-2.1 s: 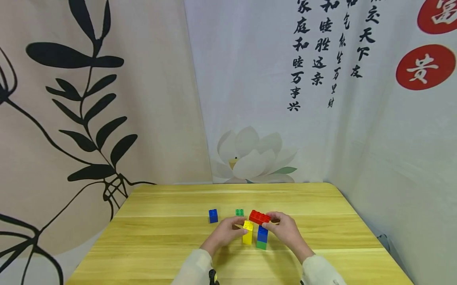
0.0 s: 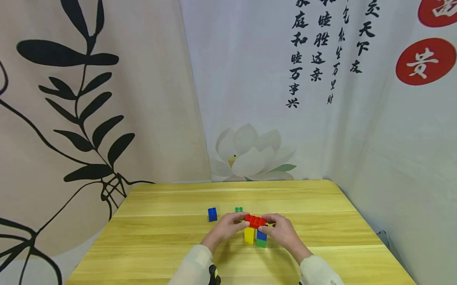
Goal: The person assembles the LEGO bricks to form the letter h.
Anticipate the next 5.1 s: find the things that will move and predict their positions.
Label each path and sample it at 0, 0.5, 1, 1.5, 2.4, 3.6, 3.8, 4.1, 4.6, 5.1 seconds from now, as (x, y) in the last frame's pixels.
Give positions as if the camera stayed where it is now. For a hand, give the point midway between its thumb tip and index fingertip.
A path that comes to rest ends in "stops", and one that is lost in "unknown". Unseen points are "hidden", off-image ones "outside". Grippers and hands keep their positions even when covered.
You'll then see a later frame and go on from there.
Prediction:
right hand: (256, 222) (257, 222) (257, 222) (256, 222) (256, 223) (263, 228) (262, 228) (260, 228) (260, 225) (256, 224)

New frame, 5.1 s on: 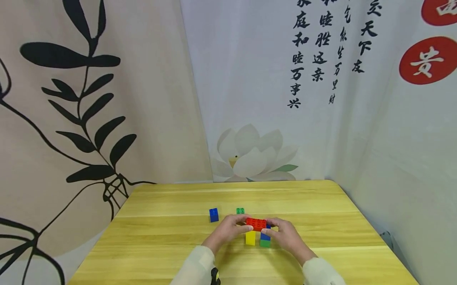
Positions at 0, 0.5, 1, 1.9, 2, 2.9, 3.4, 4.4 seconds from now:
long red LEGO brick: (256, 225) (251, 226) (243, 226) stops
blue and green LEGO stack: (265, 237) (265, 237) (252, 237) stops
left hand: (249, 223) (244, 225) (236, 226) (234, 226) (234, 226) (221, 220) (210, 208) (206, 207)
right hand: (257, 225) (253, 225) (244, 224) (243, 225) (243, 225) (247, 227) stops

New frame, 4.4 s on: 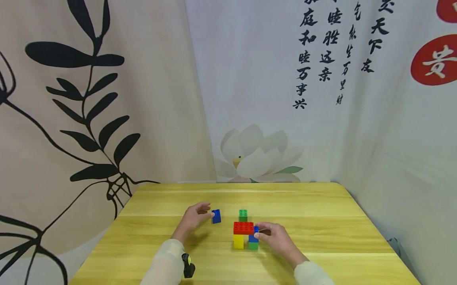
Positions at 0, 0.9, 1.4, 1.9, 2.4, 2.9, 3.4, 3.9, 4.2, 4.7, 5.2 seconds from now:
blue square LEGO brick: (216, 216) (216, 216) (216, 216) (216, 216) (215, 215) (213, 210) (214, 206) (222, 206) (227, 208) (231, 211) (234, 217)
left hand: (208, 208) (209, 213) (209, 214) (210, 215) (209, 213) (207, 208) (209, 203) (216, 203) (221, 205) (226, 209) (229, 214)

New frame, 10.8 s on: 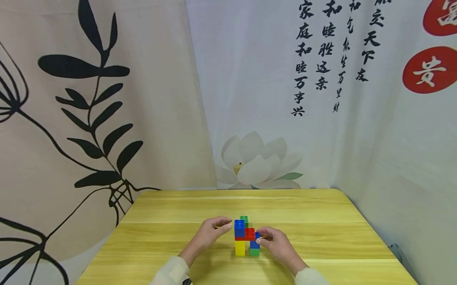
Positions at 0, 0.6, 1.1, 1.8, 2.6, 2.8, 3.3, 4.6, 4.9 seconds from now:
green square LEGO brick: (245, 220) (245, 220) (245, 220) (245, 220) (245, 220) (245, 219) (239, 216) (222, 213) (222, 212)
left hand: (228, 222) (222, 219) (220, 216) (230, 215) (235, 220) (235, 220) (232, 218) (218, 211) (217, 209)

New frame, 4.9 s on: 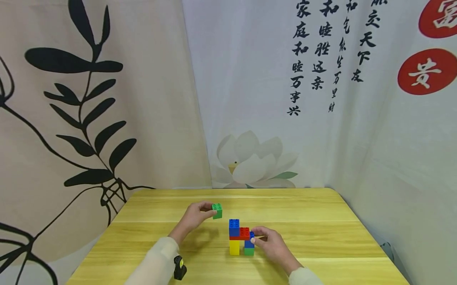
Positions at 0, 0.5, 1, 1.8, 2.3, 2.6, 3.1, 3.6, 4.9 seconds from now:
green square LEGO brick: (217, 211) (219, 209) (220, 207) (223, 208) (228, 209) (231, 211) (233, 216) stops
left hand: (212, 209) (213, 206) (214, 204) (217, 204) (222, 207) (225, 209) (227, 212) (229, 215) (230, 215)

